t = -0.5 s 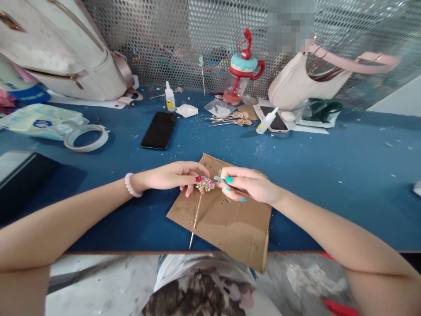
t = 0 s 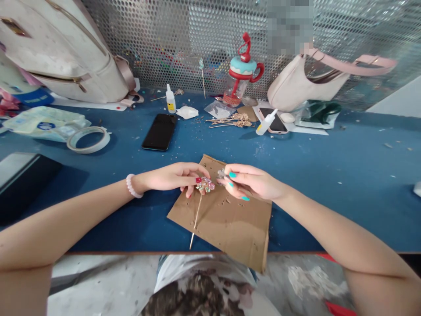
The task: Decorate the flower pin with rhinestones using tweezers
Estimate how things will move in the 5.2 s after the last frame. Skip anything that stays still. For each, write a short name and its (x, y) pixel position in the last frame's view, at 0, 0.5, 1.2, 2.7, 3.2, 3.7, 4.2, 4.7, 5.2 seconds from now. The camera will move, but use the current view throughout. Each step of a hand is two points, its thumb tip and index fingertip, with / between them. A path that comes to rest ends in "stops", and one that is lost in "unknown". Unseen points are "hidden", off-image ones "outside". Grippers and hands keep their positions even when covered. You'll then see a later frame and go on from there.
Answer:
metal tweezers: (234, 182) (247, 164) (242, 152) (243, 155) (235, 169) (229, 186) stops
right hand: (228, 175)/(232, 184) (241, 154)/(245, 164) (236, 167)/(242, 160) (237, 156)/(232, 167) (228, 173)/(227, 171) (222, 189)/(219, 191) (220, 188)/(218, 191) (218, 189)/(217, 191) (220, 185)/(219, 188)

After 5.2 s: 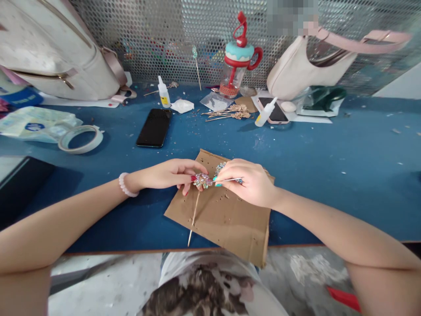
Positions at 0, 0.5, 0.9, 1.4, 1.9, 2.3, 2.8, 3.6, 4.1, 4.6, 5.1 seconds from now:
metal tweezers: (225, 180) (241, 160) (243, 163) (244, 163) (245, 164) (247, 162) (243, 163) (244, 162) (245, 163) (242, 161) (242, 161)
right hand: (217, 180)/(216, 183) (232, 164)/(231, 165) (238, 169)/(236, 169) (239, 167)/(237, 169) (240, 168)/(239, 170) (243, 167)/(243, 169) (238, 167)/(235, 169) (241, 166)/(239, 168) (241, 168)/(239, 171) (238, 165)/(235, 167) (237, 166)/(234, 167)

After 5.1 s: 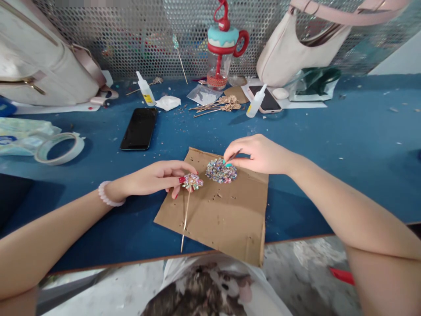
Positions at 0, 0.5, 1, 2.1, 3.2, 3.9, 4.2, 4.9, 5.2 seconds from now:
metal tweezers: (232, 157) (233, 158) (236, 156) (233, 158) (236, 147) (238, 147) (235, 156) (242, 152) (237, 157)
right hand: (228, 162)/(225, 163) (228, 163)/(226, 164) (231, 162)/(231, 165) (228, 163)/(227, 165) (231, 154)/(229, 155) (232, 154)/(231, 155) (230, 162)/(231, 164) (237, 158)/(238, 161) (232, 163)/(233, 165)

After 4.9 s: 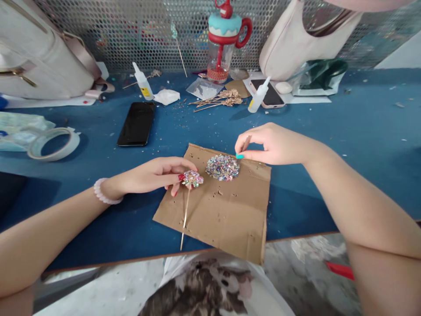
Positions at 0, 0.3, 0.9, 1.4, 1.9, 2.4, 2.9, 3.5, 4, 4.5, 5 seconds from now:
metal tweezers: (243, 148) (238, 154) (241, 157) (244, 152) (242, 158) (236, 160) (237, 162) (237, 169) stops
right hand: (239, 155)/(240, 157) (234, 160)/(234, 162) (237, 164)/(235, 167) (240, 160)/(239, 162) (240, 165)/(237, 168) (233, 166)/(230, 171) (232, 167)/(230, 171) (228, 175)/(232, 179) stops

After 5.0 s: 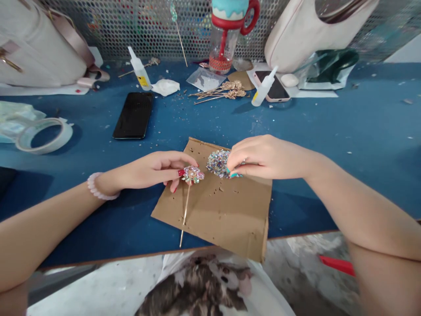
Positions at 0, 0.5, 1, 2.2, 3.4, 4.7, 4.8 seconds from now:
metal tweezers: (238, 165) (238, 165) (239, 165) (242, 164) (217, 169) stops
right hand: (232, 169)/(234, 176) (231, 169)/(233, 176) (231, 169)/(234, 176) (232, 169)/(232, 175) (203, 172)/(202, 179) stops

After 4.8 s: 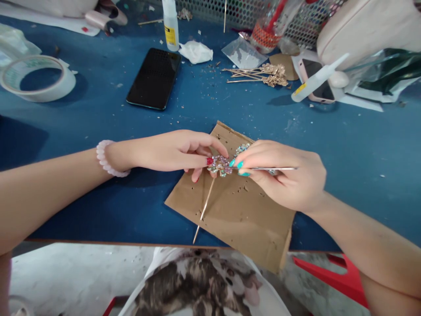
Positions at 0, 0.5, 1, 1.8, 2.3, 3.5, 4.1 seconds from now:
rhinestone flower pin with gold stem: (218, 168) (213, 173) (215, 173) (215, 173) (215, 177) stops
metal tweezers: (263, 169) (276, 173) (271, 178) (269, 176) (269, 176) (266, 183) (266, 188)
left hand: (213, 165)/(230, 161) (212, 163)/(221, 166) (211, 168)/(223, 167) (212, 175)/(223, 169) (215, 180)/(221, 174) (209, 169)/(224, 172) (209, 172)/(225, 171)
right hand: (241, 167)/(238, 176) (253, 180)/(257, 185) (249, 182)/(252, 187) (248, 184)/(249, 183) (249, 185)/(248, 185) (247, 183)/(244, 190) (247, 188)/(244, 195)

